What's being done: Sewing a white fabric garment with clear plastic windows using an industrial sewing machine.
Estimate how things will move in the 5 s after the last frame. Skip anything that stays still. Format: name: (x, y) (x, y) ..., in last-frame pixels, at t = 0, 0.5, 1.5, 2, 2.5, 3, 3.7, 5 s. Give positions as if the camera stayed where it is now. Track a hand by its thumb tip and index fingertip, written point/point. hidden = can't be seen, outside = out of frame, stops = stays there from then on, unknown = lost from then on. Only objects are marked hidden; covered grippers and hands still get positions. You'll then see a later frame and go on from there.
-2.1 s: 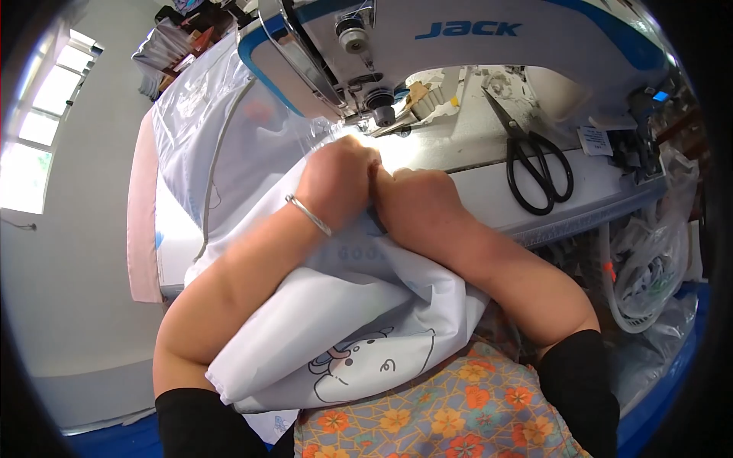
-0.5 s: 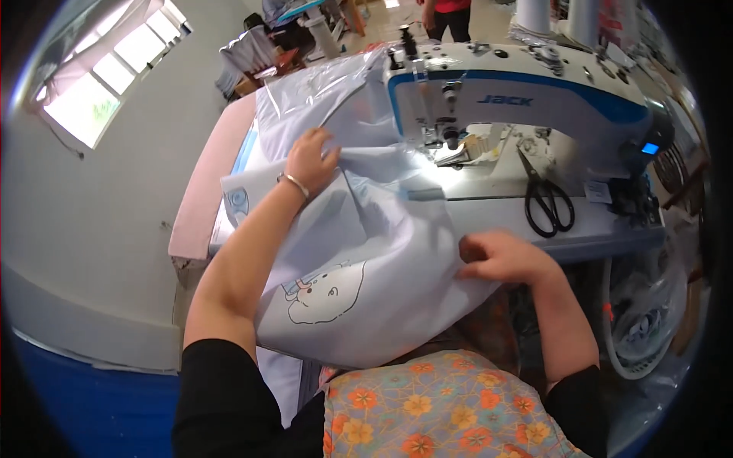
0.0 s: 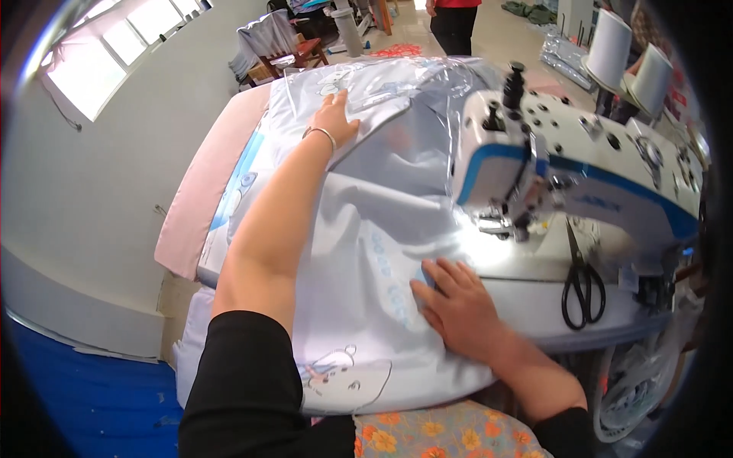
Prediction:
white printed fabric cover with clear plastic windows: (361, 218) (317, 196) (332, 307) (328, 310) (327, 298) stops
left hand: (354, 119)/(341, 91) (223, 47)/(229, 37) (323, 312)/(338, 282) (312, 300)/(327, 290) (301, 323)/(306, 313) (377, 295)/(375, 250) (364, 325)/(361, 275) (329, 340)/(337, 326)
right hand: (430, 312)/(417, 284) (417, 306)/(406, 278) (432, 305)/(430, 290) (472, 321)/(475, 316) (435, 261)/(425, 260) (407, 270)/(407, 264) (430, 320)/(424, 312) (420, 267)/(414, 274)

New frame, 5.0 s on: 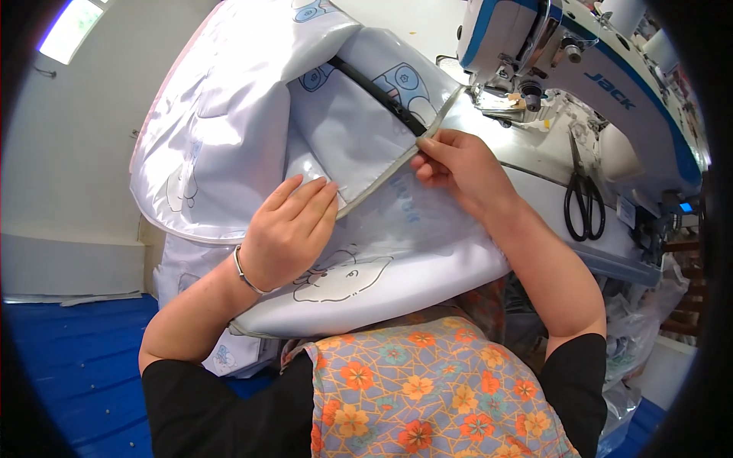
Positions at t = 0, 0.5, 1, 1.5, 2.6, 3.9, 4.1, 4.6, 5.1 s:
white printed fabric cover with clear plastic windows: (315, 166) (301, 176) (337, 164) (342, 167) (335, 167) (296, 181) (296, 176) (298, 152) (324, 105)
left hand: (320, 219)/(330, 201) (304, 226)/(316, 205) (322, 212)/(317, 204) (471, 177)/(470, 127) (455, 131)/(456, 121) (258, 232)/(248, 231) (266, 214)/(264, 208) (242, 223)/(239, 209) (213, 73)/(207, 80)
right hand: (423, 141)/(415, 150) (496, 212)/(479, 192) (481, 205)/(468, 189) (469, 223)/(470, 215) (481, 198)/(473, 182) (487, 215)/(491, 172) (491, 211)/(496, 168) (485, 231)/(502, 187) (472, 273)/(478, 243)

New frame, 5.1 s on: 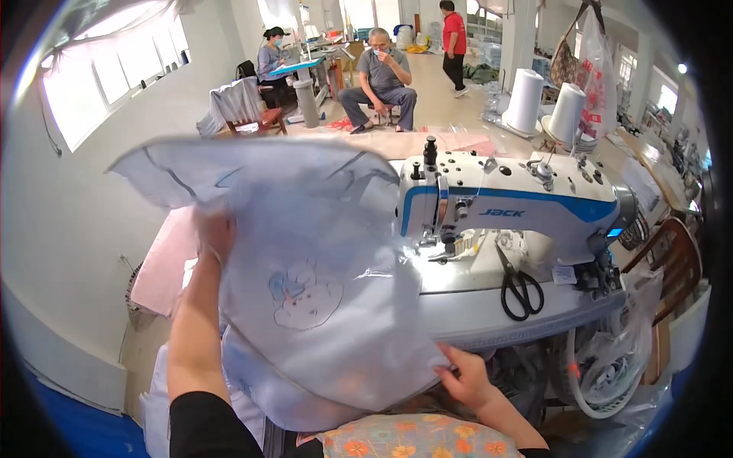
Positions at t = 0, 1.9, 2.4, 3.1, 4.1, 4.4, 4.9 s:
white printed fabric cover with clear plastic windows: (315, 258) (341, 316) (334, 315) (341, 295) stops
left hand: (229, 218)/(222, 222) (402, 303)/(411, 287) (409, 300)/(415, 282) (412, 300)/(412, 293) (409, 275)/(410, 274) (408, 264)/(403, 267) (401, 266)/(408, 264)
right hand: (440, 370)/(439, 346) (448, 339)/(441, 317) (433, 337)/(421, 324) (447, 314)/(435, 305) (426, 292)/(421, 286) (426, 295)/(422, 284) (431, 295)/(424, 285)

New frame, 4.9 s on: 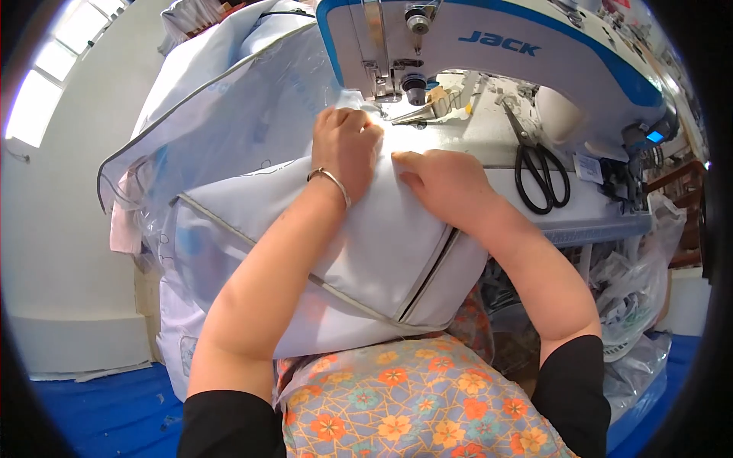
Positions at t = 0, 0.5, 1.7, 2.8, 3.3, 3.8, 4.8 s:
white printed fabric cover with clear plastic windows: (286, 183) (285, 174) (278, 161) (277, 164) (286, 163) (288, 164) (266, 170)
left hand: (367, 136)/(376, 133) (362, 130)/(365, 126) (363, 143)/(376, 139) (365, 133)/(367, 129) (371, 152)/(371, 151) (373, 145)/(376, 146) (249, 180)/(233, 160)
right hand: (409, 174)/(400, 160) (400, 166)/(397, 155) (400, 170)/(395, 161) (392, 152)/(389, 144) (398, 165)/(396, 156) (402, 154)/(399, 149) (412, 145)/(406, 133)

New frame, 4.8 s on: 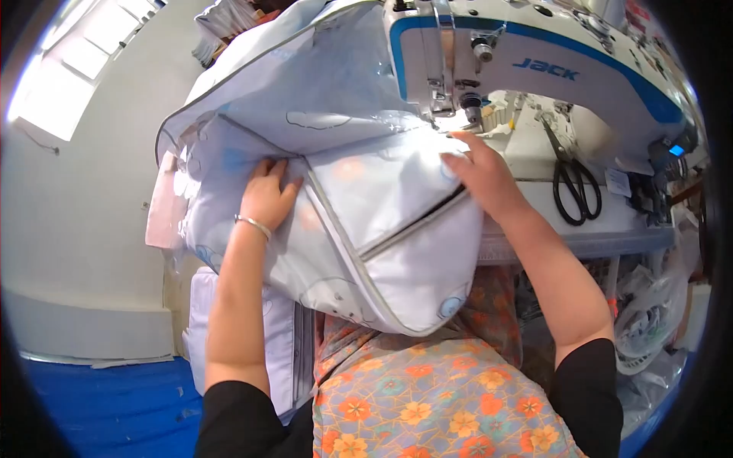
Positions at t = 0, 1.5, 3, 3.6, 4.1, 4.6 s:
white printed fabric cover with clear plastic windows: (315, 172) (295, 160) (336, 269) (321, 231) (311, 211) (300, 202)
left hand: (295, 181)/(279, 162) (241, 96)/(249, 77) (430, 420)/(442, 394) (425, 215)/(400, 201) (428, 209)/(425, 197) (435, 200)/(429, 187)
right hand: (455, 154)/(449, 143) (352, 247)/(342, 222) (427, 247)/(417, 256) (413, 333)/(436, 335) (457, 256)/(452, 246) (462, 232)/(457, 218)

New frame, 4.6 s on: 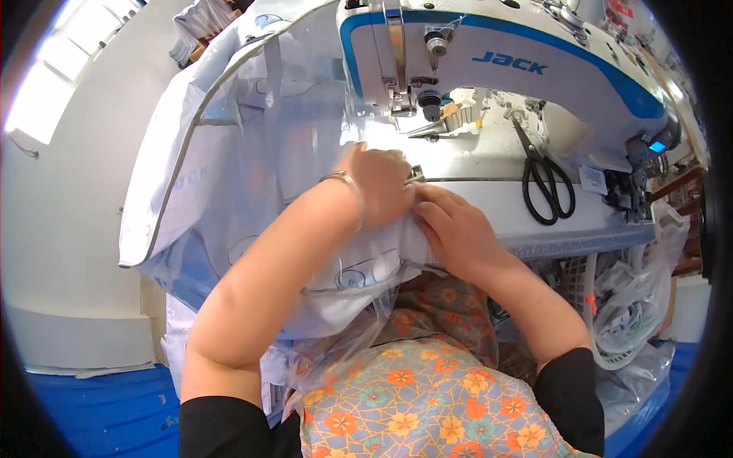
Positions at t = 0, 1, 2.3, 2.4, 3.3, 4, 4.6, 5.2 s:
white printed fabric cover with clear plastic windows: (263, 183) (262, 159) (265, 197) (267, 194) (271, 174) (266, 178) stops
short white fabric strip: hidden hidden hidden hidden hidden (571, 314) (507, 282) (465, 264)
left hand: (400, 190)/(396, 178) (269, 133)/(275, 124) (393, 198)/(397, 164) (399, 201)/(399, 168) (343, 271)/(373, 246) (560, 318)/(575, 288) (440, 238)/(445, 233) (461, 276)/(464, 248)
right hand: (427, 225)/(422, 211) (303, 258)/(299, 249) (348, 313)/(344, 298) (354, 312)/(350, 299) (629, 309)/(631, 311) (575, 327)/(574, 312) (547, 297)/(536, 297) (494, 239)/(493, 254)

